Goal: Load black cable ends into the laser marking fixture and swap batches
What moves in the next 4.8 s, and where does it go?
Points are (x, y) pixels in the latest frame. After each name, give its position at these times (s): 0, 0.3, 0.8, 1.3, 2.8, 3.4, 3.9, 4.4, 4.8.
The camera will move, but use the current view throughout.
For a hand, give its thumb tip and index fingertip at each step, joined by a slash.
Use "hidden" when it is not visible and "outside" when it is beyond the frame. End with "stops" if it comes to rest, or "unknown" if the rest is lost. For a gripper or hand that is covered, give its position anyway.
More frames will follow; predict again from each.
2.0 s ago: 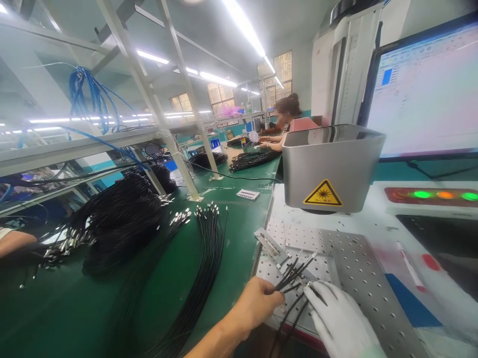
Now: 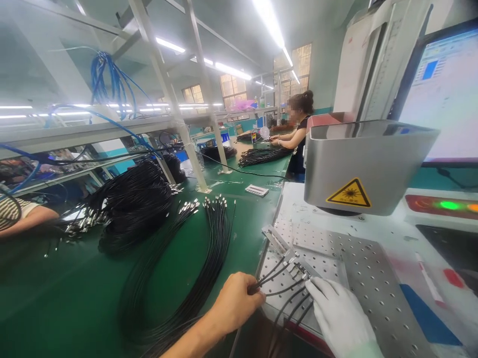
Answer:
bunch of black cables with metal plugs: (288, 291) (285, 293) (287, 295) (292, 289) (291, 291) (291, 292) (291, 293) (299, 298) (295, 288)
left hand: (261, 296)/(252, 302) (260, 300)/(253, 303) (262, 274)/(259, 284) (276, 283)/(275, 282) (275, 274)/(278, 285) (269, 282)/(276, 283) (271, 280)/(277, 283) (292, 300)/(294, 304) (306, 308)/(304, 307)
right hand: (320, 298)/(305, 283) (318, 297)/(305, 283) (323, 293)/(301, 280) (322, 294)/(300, 279) (322, 291)/(296, 274) (323, 291)/(295, 275) (321, 286)/(292, 268) (317, 255)/(301, 249) (301, 257)/(304, 256)

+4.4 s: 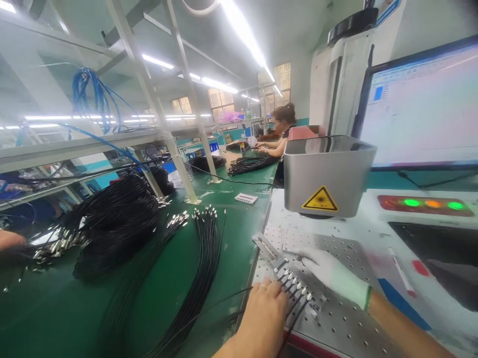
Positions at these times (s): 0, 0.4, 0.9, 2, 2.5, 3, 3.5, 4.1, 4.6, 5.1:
bunch of black cables with metal plugs: (290, 304) (287, 295) (281, 293) (281, 294) (280, 291) stops
left hand: (284, 307)/(285, 311) (298, 314)/(296, 313) (292, 322)/(292, 313) (288, 300)/(289, 300) (293, 306)/(294, 304) (281, 294)/(285, 295) (286, 299)/(290, 299) (279, 292)/(282, 289) (278, 292)/(283, 291) (273, 287)/(278, 285)
right hand: (305, 259)/(291, 255) (291, 262)/(293, 261) (293, 262)/(294, 264) (291, 260)/(294, 263) (293, 263)/(294, 265) (292, 261)/(294, 264) (293, 267)/(295, 267) (295, 263)/(294, 266) (289, 266)/(293, 264) unknown

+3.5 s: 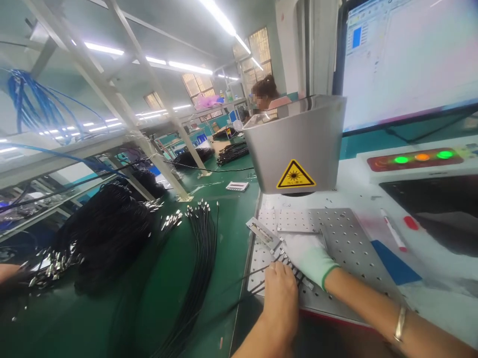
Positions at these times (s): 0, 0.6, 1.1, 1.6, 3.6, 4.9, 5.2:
bunch of black cables with metal plugs: (280, 271) (279, 270) (281, 275) (281, 273) (287, 279) stops
left hand: (284, 281)/(288, 280) (278, 275)/(281, 271) (276, 276)/(282, 273) (271, 272)/(277, 268) (277, 277)/(290, 270) (278, 275)/(284, 273) (279, 277)/(285, 274)

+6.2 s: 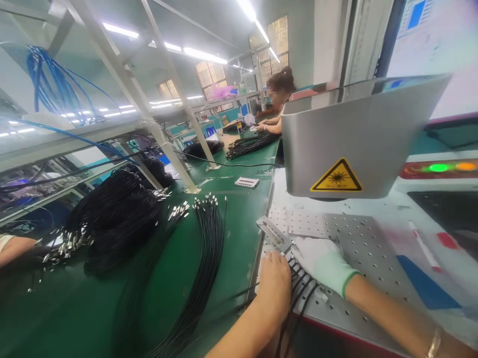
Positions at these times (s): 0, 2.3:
bunch of black cables with metal plugs: (297, 289) (316, 274)
hinged slotted metal fixture: (302, 266) (314, 245)
left hand: (278, 279)/(282, 270) (303, 298)/(308, 286)
right hand: (295, 250)/(299, 249) (349, 263)/(325, 249)

